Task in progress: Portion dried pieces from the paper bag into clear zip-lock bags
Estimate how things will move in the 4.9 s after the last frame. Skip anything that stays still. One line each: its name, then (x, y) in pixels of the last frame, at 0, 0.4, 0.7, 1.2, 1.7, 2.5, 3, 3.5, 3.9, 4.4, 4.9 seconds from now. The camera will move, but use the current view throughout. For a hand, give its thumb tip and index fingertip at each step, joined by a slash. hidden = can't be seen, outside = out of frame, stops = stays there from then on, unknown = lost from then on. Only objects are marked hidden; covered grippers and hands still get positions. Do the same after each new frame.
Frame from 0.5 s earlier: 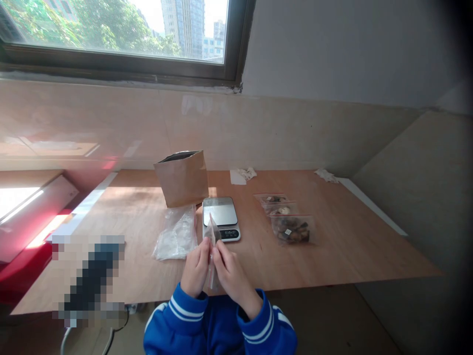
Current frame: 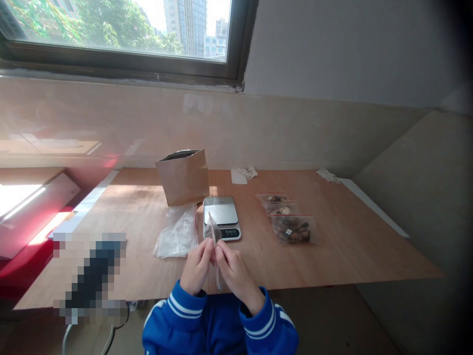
clear zip-lock bag of dried pieces: (214, 247) (214, 247) (213, 253) (215, 258) (215, 260) (213, 256) (219, 245) (232, 246) (222, 254) (219, 246) (213, 236)
left hand: (214, 242)/(214, 257) (214, 243)/(213, 260) (212, 246)/(209, 263) (211, 250)/(213, 264) (212, 248)/(214, 263) (196, 241)/(196, 261) (190, 244)/(188, 267) (188, 238)/(198, 260) (211, 239)/(215, 240) (208, 240)/(207, 232) (189, 234)/(200, 222)
right hand: (217, 249)/(216, 262) (216, 251)/(215, 264) (217, 251)/(219, 267) (219, 252)/(217, 270) (218, 253)/(220, 271) (233, 244)/(226, 257) (254, 237)/(247, 249) (256, 240)/(248, 255) (248, 247)/(241, 264) (243, 237)/(240, 253) unknown

